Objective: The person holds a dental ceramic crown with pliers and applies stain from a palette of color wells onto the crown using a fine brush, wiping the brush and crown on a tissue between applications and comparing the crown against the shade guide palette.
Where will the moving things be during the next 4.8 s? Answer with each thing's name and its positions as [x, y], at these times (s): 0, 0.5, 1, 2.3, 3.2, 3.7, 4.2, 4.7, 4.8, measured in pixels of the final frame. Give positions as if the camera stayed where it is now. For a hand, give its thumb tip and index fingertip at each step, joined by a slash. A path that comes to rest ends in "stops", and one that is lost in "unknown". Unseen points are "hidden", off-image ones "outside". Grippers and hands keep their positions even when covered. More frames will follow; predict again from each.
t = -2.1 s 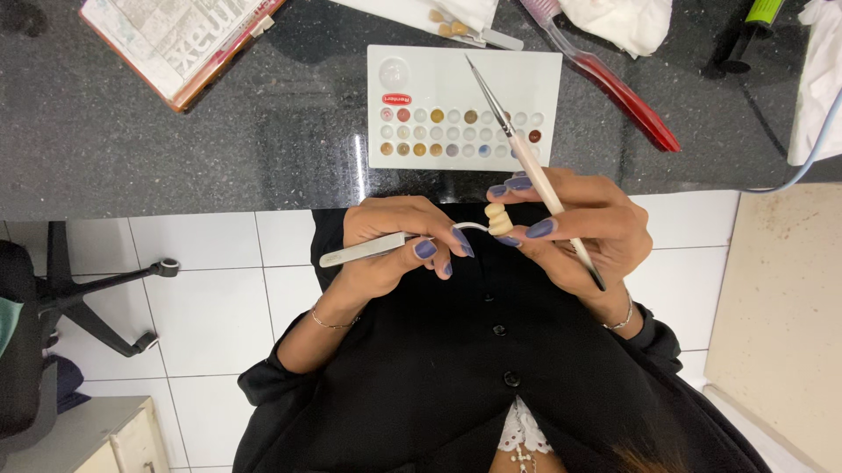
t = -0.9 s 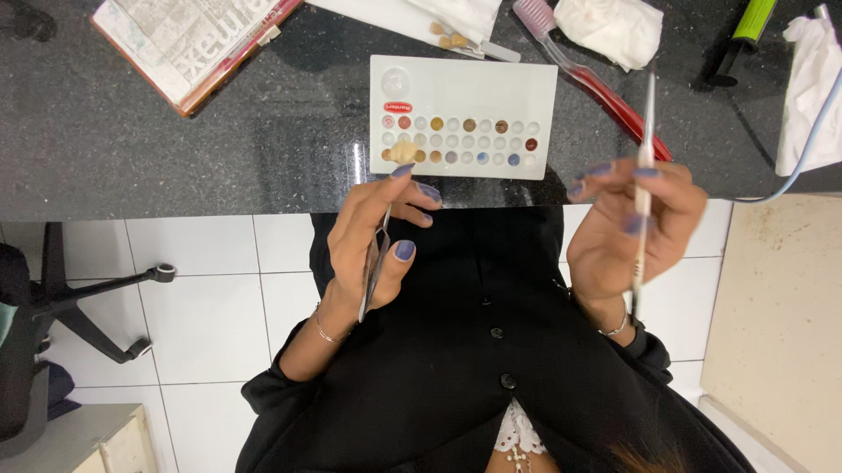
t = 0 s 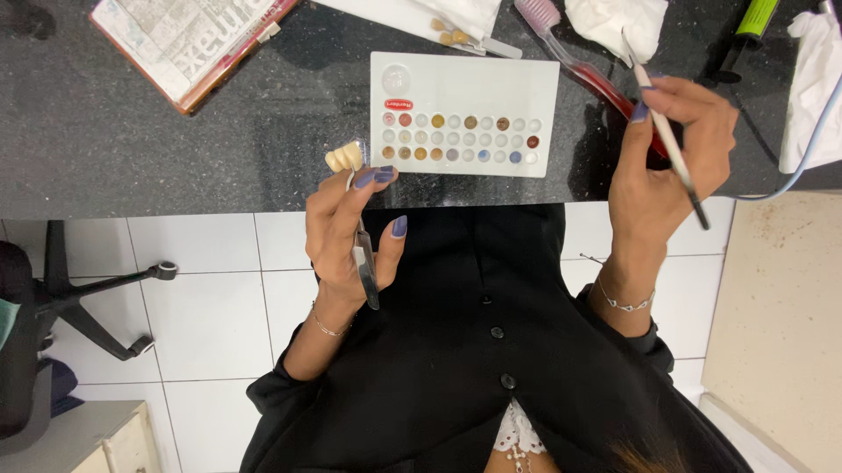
curved metal tweezers: [362, 239] [366, 240] [340, 234] [389, 244] [361, 225] [363, 233] [368, 239] stops
ceramic dental crown: [345, 158] [364, 162] [340, 144] [482, 241] [466, 241] [470, 241] [471, 242] [481, 242] [481, 240]
fine white-handled brush: [664, 129] [690, 145] [670, 183] [529, 222] [532, 230] [539, 232] [543, 235] [553, 226] [550, 220]
left hand: [403, 216]/[369, 178] [396, 206]/[383, 178] [360, 194]/[340, 170] [393, 260]/[405, 216] [343, 211]/[400, 221] [333, 208]/[421, 206] [343, 212]/[427, 218] [344, 219]/[424, 228] [347, 219]/[424, 229]
right hand: [644, 114]/[646, 104] [689, 133]/[684, 79] [667, 171]/[663, 148] [465, 254]/[489, 249] [457, 258]/[498, 264] [462, 254]/[511, 254] [463, 259]/[513, 257] [468, 259]/[525, 251] [469, 258]/[525, 246]

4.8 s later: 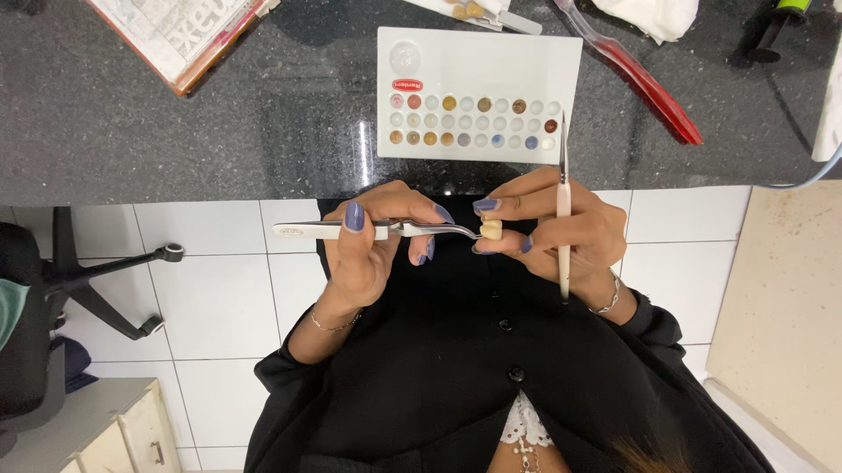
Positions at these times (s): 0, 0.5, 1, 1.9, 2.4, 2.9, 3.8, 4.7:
curved metal tweezers: [379, 230] [381, 231] [374, 229] [397, 228] [403, 230] [402, 239] [411, 291] [407, 244]
ceramic dental crown: [491, 229] [493, 226] [517, 225] [523, 205] [510, 217] [512, 221] [521, 248] [537, 218]
fine white-handled brush: [563, 209] [560, 213] [592, 213] [606, 199] [601, 202] [602, 209] [622, 236] [640, 209]
left hand: [352, 207]/[432, 216] [359, 209]/[439, 216] [345, 205]/[423, 216] [381, 216]/[451, 194] [383, 215]/[457, 188] [388, 228]/[456, 217] [402, 313]/[460, 275] [441, 268]/[445, 237]
right hand: [478, 247]/[536, 236] [487, 238]/[532, 234] [524, 236]/[565, 237] [534, 224]/[570, 216] [513, 233]/[570, 223] [518, 239]/[569, 232] [525, 261]/[575, 258] [544, 231]/[609, 225]

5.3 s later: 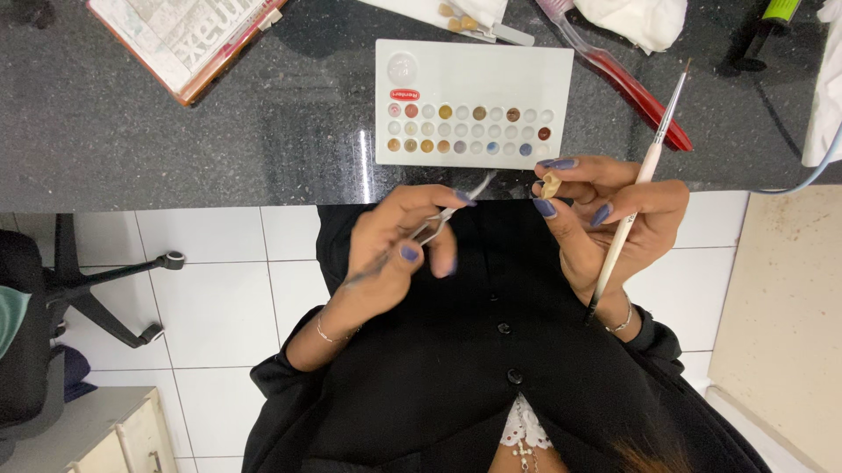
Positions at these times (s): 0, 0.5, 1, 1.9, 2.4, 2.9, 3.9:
curved metal tweezers: [421, 233] [445, 263] [418, 229] [424, 215] [424, 217] [424, 217] [432, 217]
ceramic dental crown: [549, 187] [546, 185] [523, 195] [507, 156] [507, 160] [507, 162] [508, 179]
fine white-handled brush: [638, 192] [635, 189] [613, 187] [595, 139] [595, 144] [587, 151] [589, 156]
left hand: [436, 269]/[461, 202] [380, 391]/[467, 202] [451, 225]/[467, 184] [440, 214]/[450, 218] [445, 216]/[452, 217] [446, 218]/[451, 214] [443, 209]/[456, 199]
right hand: [553, 197]/[615, 196] [550, 197]/[608, 194] [529, 209]/[582, 204] [519, 168]/[571, 158] [515, 175]/[568, 164] [515, 178]/[560, 171] [531, 178]/[566, 162]

